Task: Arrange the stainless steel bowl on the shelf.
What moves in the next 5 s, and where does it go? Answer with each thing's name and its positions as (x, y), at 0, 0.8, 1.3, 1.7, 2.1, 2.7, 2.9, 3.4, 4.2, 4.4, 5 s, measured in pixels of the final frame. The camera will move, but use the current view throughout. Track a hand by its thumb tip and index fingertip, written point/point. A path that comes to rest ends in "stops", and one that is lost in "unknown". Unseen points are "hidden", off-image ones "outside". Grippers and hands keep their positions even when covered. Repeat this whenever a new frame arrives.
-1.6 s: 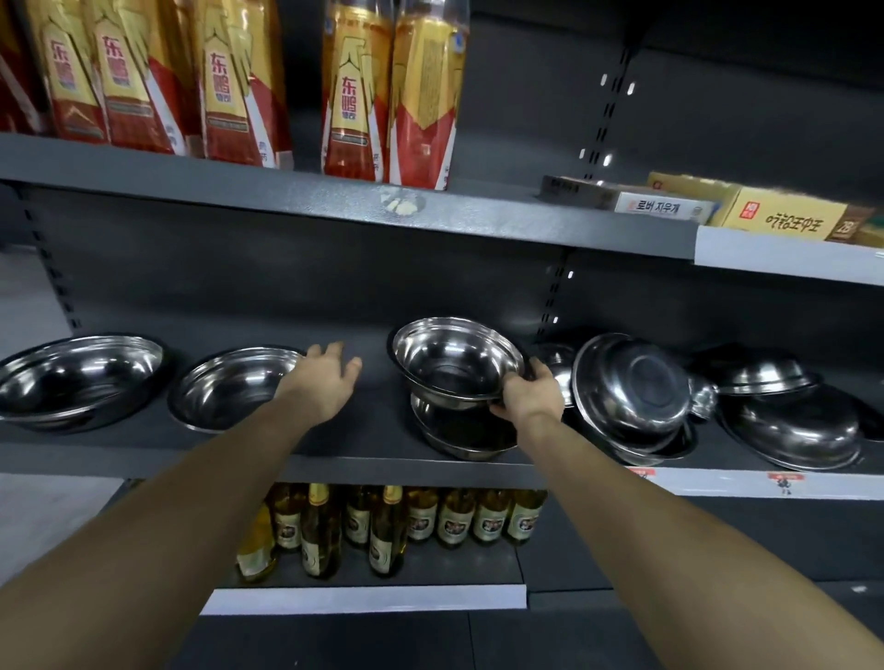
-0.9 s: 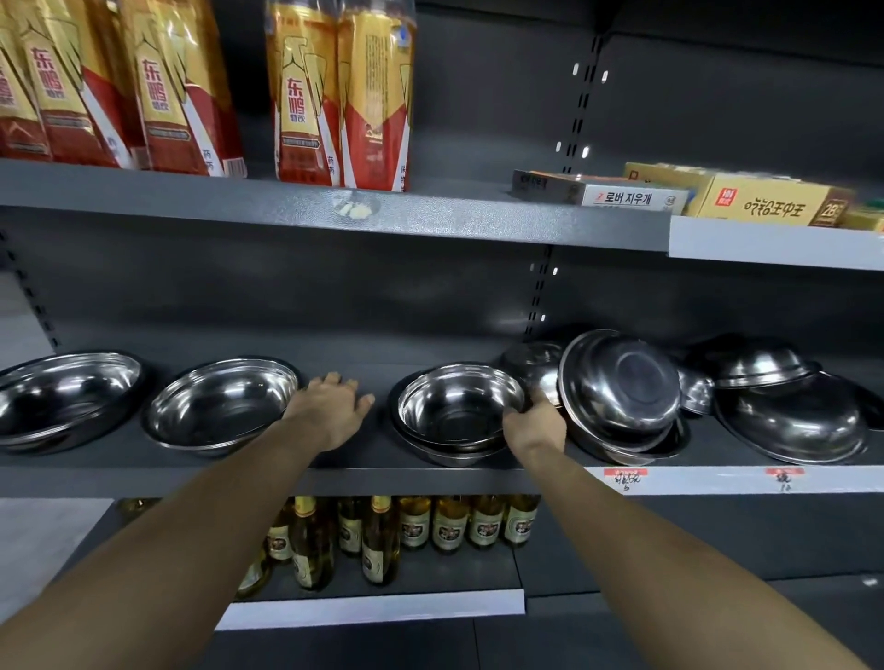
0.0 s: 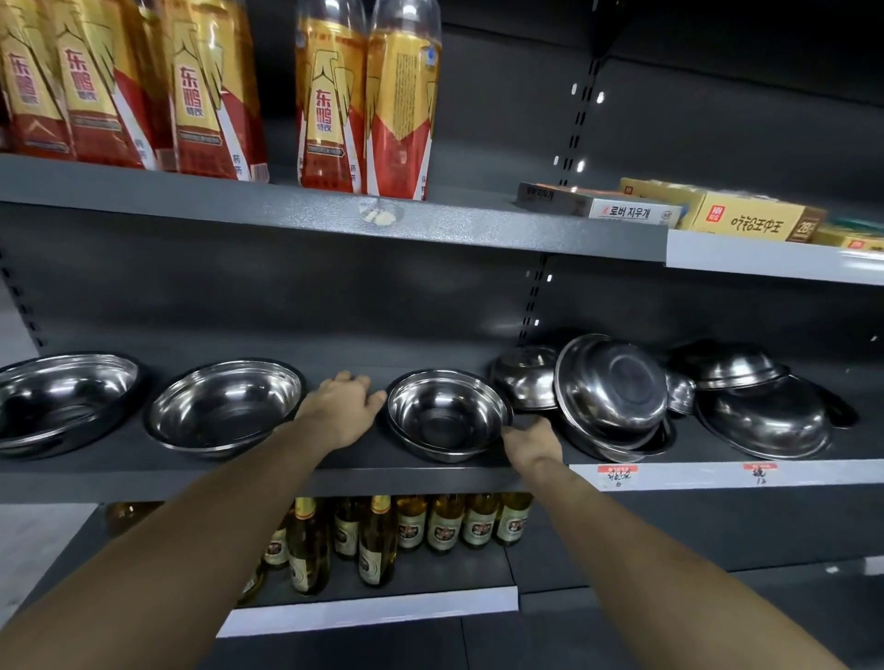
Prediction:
stainless steel bowl: (612, 390) (612, 390) (618, 380) (617, 378) (646, 336) (617, 371) (600, 370) (571, 355) (449, 400) (451, 408) (441, 415)
left hand: (381, 390)/(365, 386) (559, 414)/(536, 382) (621, 401)/(568, 365) (630, 389)/(565, 365) (620, 333)/(594, 334) (560, 346)/(570, 360) (555, 372)/(547, 371) (514, 345)/(494, 342) (350, 402)/(325, 387) (347, 408)/(323, 391) (366, 414)/(350, 399)
right hand: (508, 428)/(531, 427) (639, 428)/(661, 427) (670, 384)/(677, 395) (658, 376)/(649, 399) (687, 353)/(698, 349) (699, 359)/(686, 362) (656, 383)/(668, 371) (629, 378)/(641, 365) (504, 417)/(506, 394) (501, 421)/(502, 403) (473, 430)/(490, 418)

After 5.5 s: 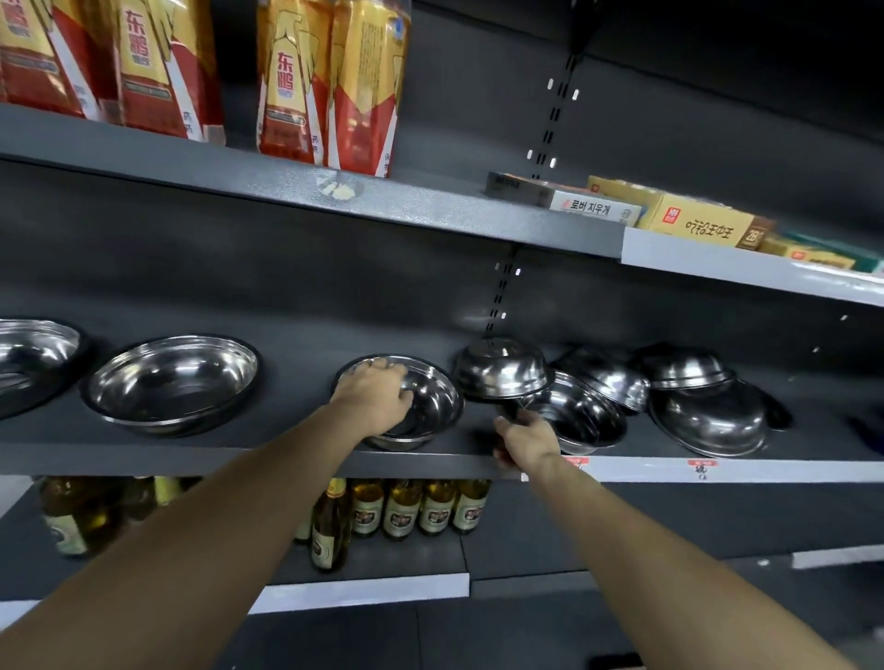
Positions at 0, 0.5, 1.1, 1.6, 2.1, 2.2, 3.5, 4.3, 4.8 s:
stainless steel bowl: (500, 370) (500, 370) (500, 370) (529, 365) (519, 366) (515, 366) (543, 336) (564, 355) (577, 357)
left hand: (409, 388)/(402, 368) (490, 401)/(482, 378) (538, 399)/(516, 375) (522, 388)/(492, 367) (503, 371)/(469, 362) (500, 370)/(465, 362) (536, 365)/(490, 314) (528, 354)/(491, 332) (481, 370)/(448, 349)
right hand: (496, 418)/(508, 414) (568, 419)/(572, 417) (586, 397)/(587, 391) (575, 378)/(574, 373) (548, 365)/(557, 358) (546, 363)/(557, 355) (573, 357)/(579, 340) (611, 362)/(607, 353) (620, 375)/(619, 370)

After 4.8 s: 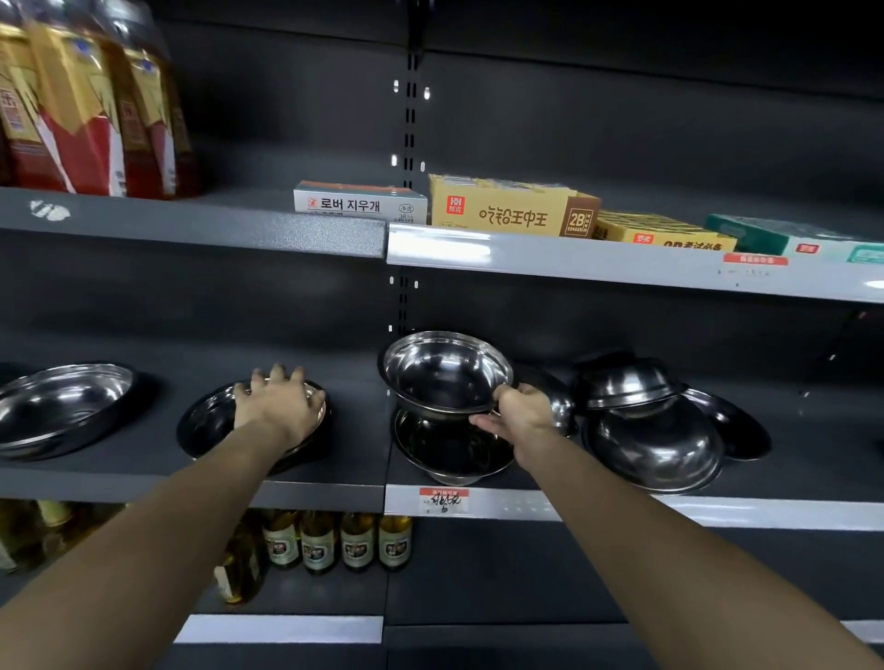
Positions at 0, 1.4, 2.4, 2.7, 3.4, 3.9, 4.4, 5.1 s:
stainless steel bowl: (445, 373) (425, 423) stops
stainless steel bowl with green sticker: (550, 399) (550, 399) (529, 404) (527, 405) (519, 398) (531, 383) (555, 368) (552, 383)
left hand: (321, 389)/(299, 368) (398, 390)/(392, 374) (515, 375)/(496, 365) (522, 370)/(492, 361) (520, 373)/(490, 361) (522, 370)/(492, 353) (505, 322)/(504, 344) (511, 376)/(483, 355)
right hand: (493, 392)/(510, 387) (517, 433)/(517, 435) (568, 397)/(563, 417) (560, 395)/(558, 416) (553, 390)/(554, 409) (559, 381)/(571, 384) (608, 401)/(614, 386) (605, 396)/(603, 396)

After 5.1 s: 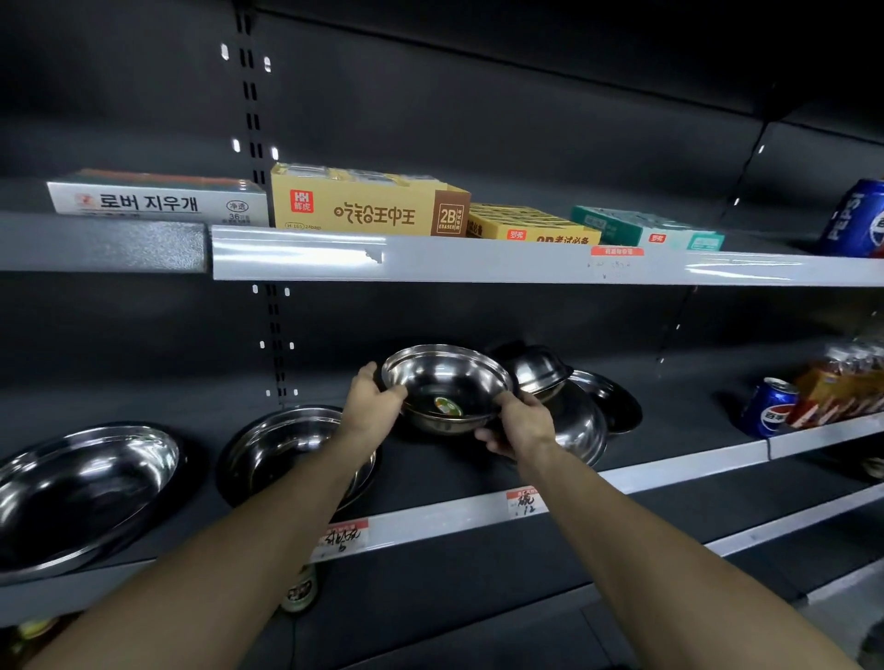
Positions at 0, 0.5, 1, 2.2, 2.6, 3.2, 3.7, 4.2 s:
stainless steel bowl with green sticker: (447, 387) (463, 376) (420, 377) (302, 461) stops
left hand: (403, 387)/(372, 365) (384, 394)/(361, 352) (325, 413)/(301, 363) (188, 451)/(178, 414) (290, 425)/(283, 402) (458, 408)/(443, 397) (492, 387)/(469, 391) (491, 371)/(479, 386)
right hand: (499, 395)/(498, 394) (513, 390)/(512, 390) (472, 391)/(475, 389) (373, 448)/(373, 456) (427, 436)/(432, 434) (554, 398)/(554, 393) (565, 365)/(567, 361) (545, 361)/(553, 371)

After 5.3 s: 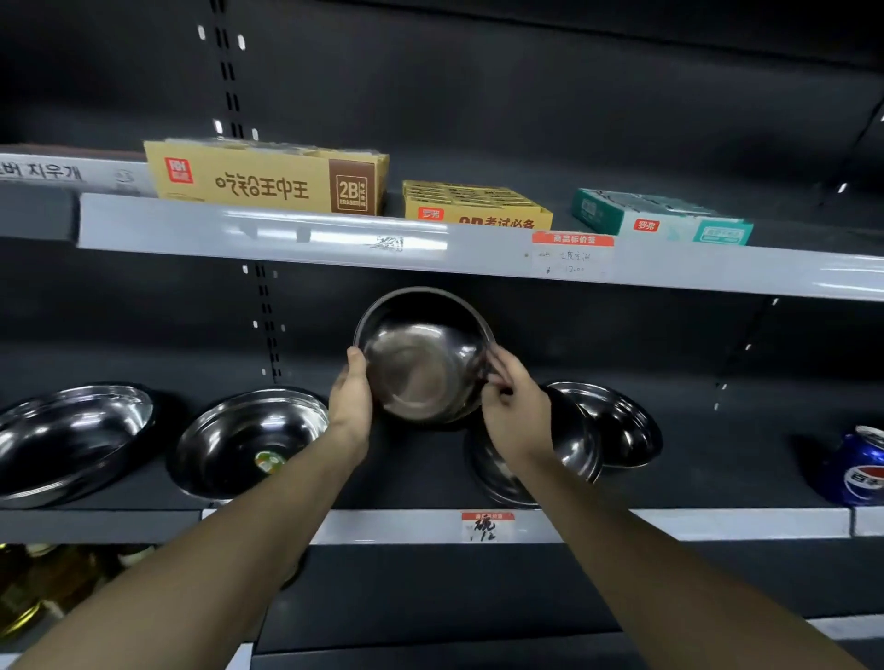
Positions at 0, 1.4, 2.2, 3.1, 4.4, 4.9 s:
stainless steel bowl: (423, 355) (412, 383) (398, 400) stops
stainless steel bowl: (546, 449) (546, 449) (546, 449) (526, 444) (560, 393) (506, 392)
left hand: (357, 346)/(375, 360) (311, 387)/(304, 377) (304, 396)/(299, 387) (464, 431)/(457, 416) (523, 368)/(479, 366) (457, 386)/(453, 376)
right hand: (492, 387)/(490, 345) (449, 412)/(460, 392) (432, 429)/(445, 424) (561, 434)/(575, 429) (614, 389)/(616, 386) (596, 389)/(560, 400)

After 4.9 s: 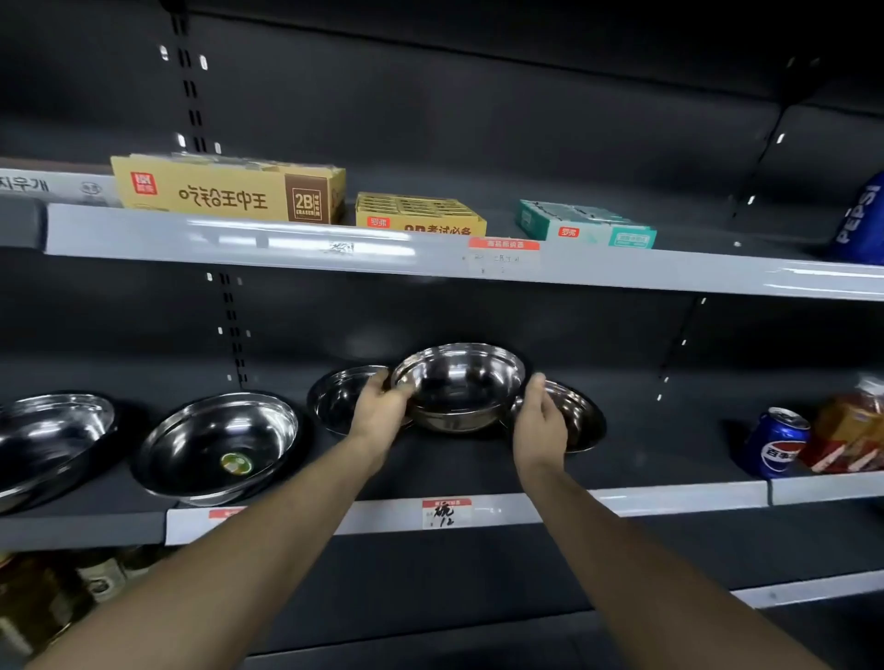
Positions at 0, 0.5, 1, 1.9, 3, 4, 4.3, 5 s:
stainless steel bowl: (459, 385) (453, 401) (445, 388) (374, 394) (369, 401) (369, 401) (369, 401) hidden
stainless steel bowl: (569, 414) (569, 414) (569, 414) (569, 414) (541, 412) (545, 415) (531, 394) (377, 383)
left hand: (414, 381)/(411, 373) (403, 388)/(388, 374) (336, 410)/(321, 380) (259, 412)/(238, 400) (429, 410)/(419, 384) (469, 435)/(458, 403) (438, 425)/(426, 399) (284, 429)/(271, 405)
right hand: (538, 379)/(509, 392) (503, 414)/(503, 417) (492, 402)/(493, 408) (409, 403)/(412, 400) (544, 406)/(548, 403) (569, 457)/(563, 442) (558, 432)/(553, 420) (412, 409)/(416, 395)

